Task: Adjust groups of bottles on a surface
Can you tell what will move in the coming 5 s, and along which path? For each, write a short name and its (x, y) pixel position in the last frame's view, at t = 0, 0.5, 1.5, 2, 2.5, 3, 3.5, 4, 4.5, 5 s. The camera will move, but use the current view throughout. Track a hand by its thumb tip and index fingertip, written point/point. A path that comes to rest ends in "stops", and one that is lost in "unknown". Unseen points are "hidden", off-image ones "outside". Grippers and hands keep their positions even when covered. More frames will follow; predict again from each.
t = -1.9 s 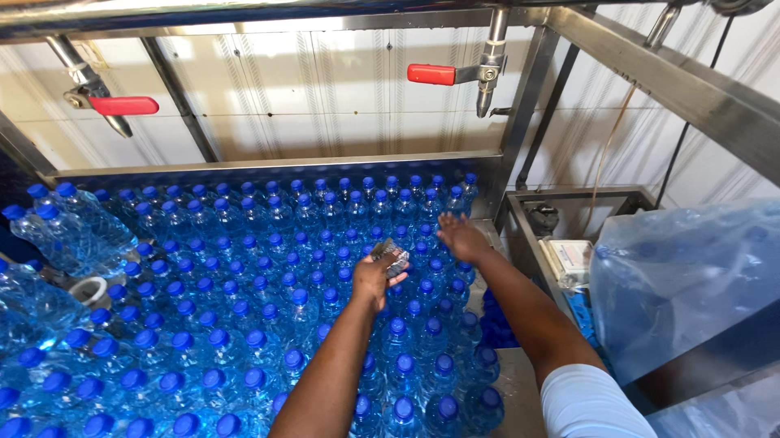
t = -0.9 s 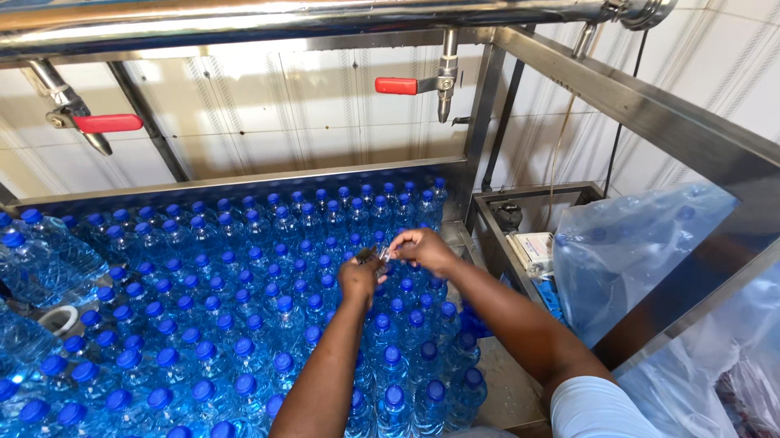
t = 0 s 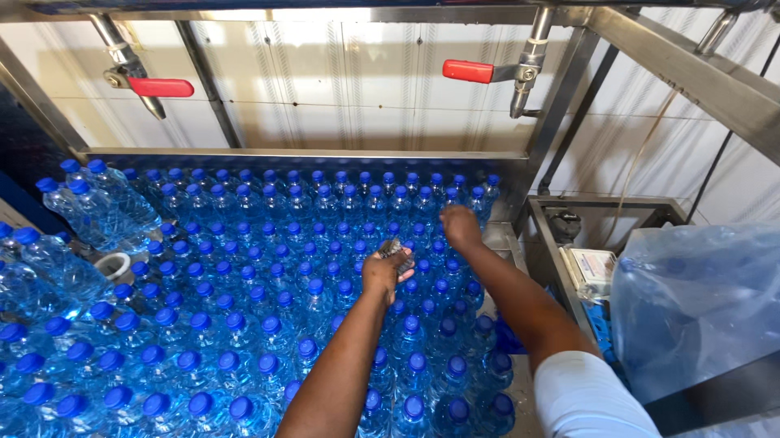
bunch of clear printed cap seals: (395, 254) (401, 255) (396, 253) (393, 253) (406, 261) (415, 267) (396, 257) (395, 257) (410, 263) (447, 318)
clear plastic cap seal: hidden (410, 250) (440, 240) hidden hidden hidden hidden hidden hidden hidden
clear plastic cap seal: hidden hidden hidden hidden (425, 263) (437, 270) (448, 283) hidden hidden hidden
left hand: (416, 249)/(408, 242) (417, 248)/(413, 241) (414, 255)/(410, 244) (412, 247)/(406, 242) (430, 261)/(423, 251) (433, 278)/(427, 269) (414, 258)/(408, 251) (414, 258)/(407, 249) (428, 263)/(420, 252) (464, 342)/(459, 313)
right hand: (427, 209)/(429, 208) (397, 261)/(399, 247) (431, 241)/(425, 236) (418, 266)/(420, 244) (411, 263)/(414, 258) (439, 269)/(430, 263) (439, 298)/(436, 286) (435, 295)/(421, 290) (482, 265)/(476, 251) (460, 336)/(471, 327)

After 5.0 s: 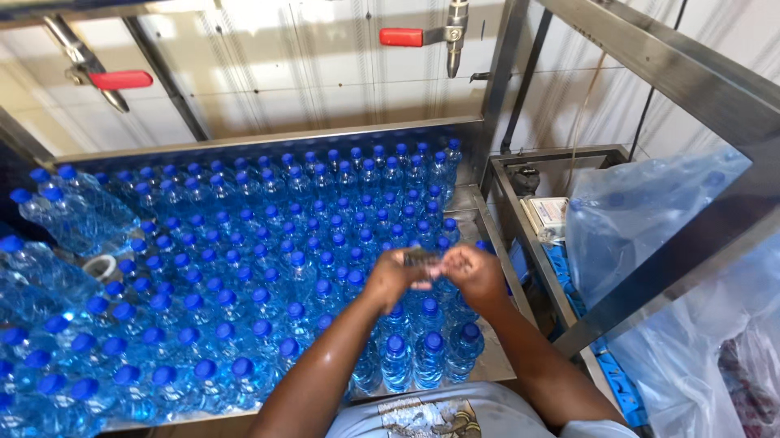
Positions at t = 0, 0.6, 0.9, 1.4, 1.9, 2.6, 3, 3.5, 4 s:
bunch of clear printed cap seals: (418, 260) (394, 327) (357, 327) (328, 292) (333, 279) (333, 278) (333, 273) (328, 271) (302, 264)
clear plastic cap seal: hidden (416, 331) (383, 331) (396, 252) hidden hidden hidden hidden hidden
clear plastic cap seal: hidden hidden hidden hidden hidden hidden hidden (336, 265) (388, 222)
left hand: (434, 277)/(429, 256) (406, 337)/(393, 350) (370, 338)/(356, 349) (335, 293)/(342, 282) (339, 279)/(347, 273) (336, 279)/(341, 274) (345, 276)/(342, 267) (341, 275)/(339, 267) (307, 265)/(313, 258)
right hand: (430, 273)/(439, 264) (413, 347)/(422, 323) (384, 340)/(386, 343) (387, 261)/(383, 255) (399, 273)/(391, 259) (360, 258)/(356, 246) (335, 274)/(333, 266) (340, 262)/(330, 261) (376, 229)/(373, 224)

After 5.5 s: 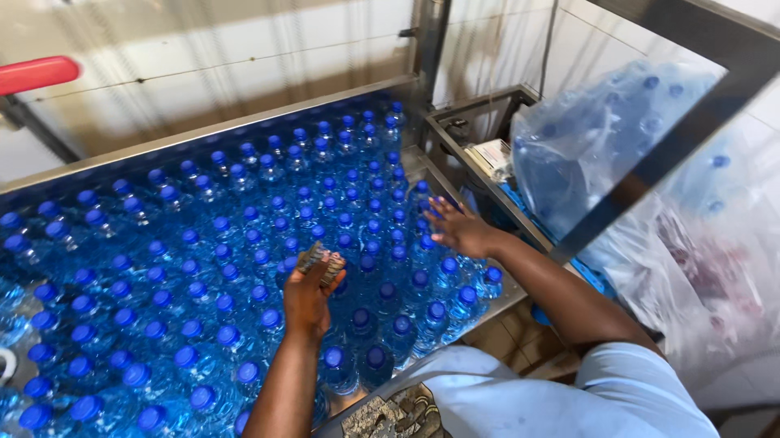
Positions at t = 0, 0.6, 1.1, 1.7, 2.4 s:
bunch of clear printed cap seals: (321, 263) (337, 262) (332, 264) (308, 262) (301, 262)
clear plastic cap seal: hidden hidden (348, 254) (373, 218) hidden
left hand: (327, 261)/(325, 257) (349, 260)/(341, 252) (348, 265)/(343, 257) (315, 257)/(314, 250) (308, 265)/(306, 252)
right hand: (428, 242)/(420, 216) (374, 266)/(374, 244) (353, 256)/(348, 250) (363, 225)/(360, 225) (372, 235)/(359, 235)

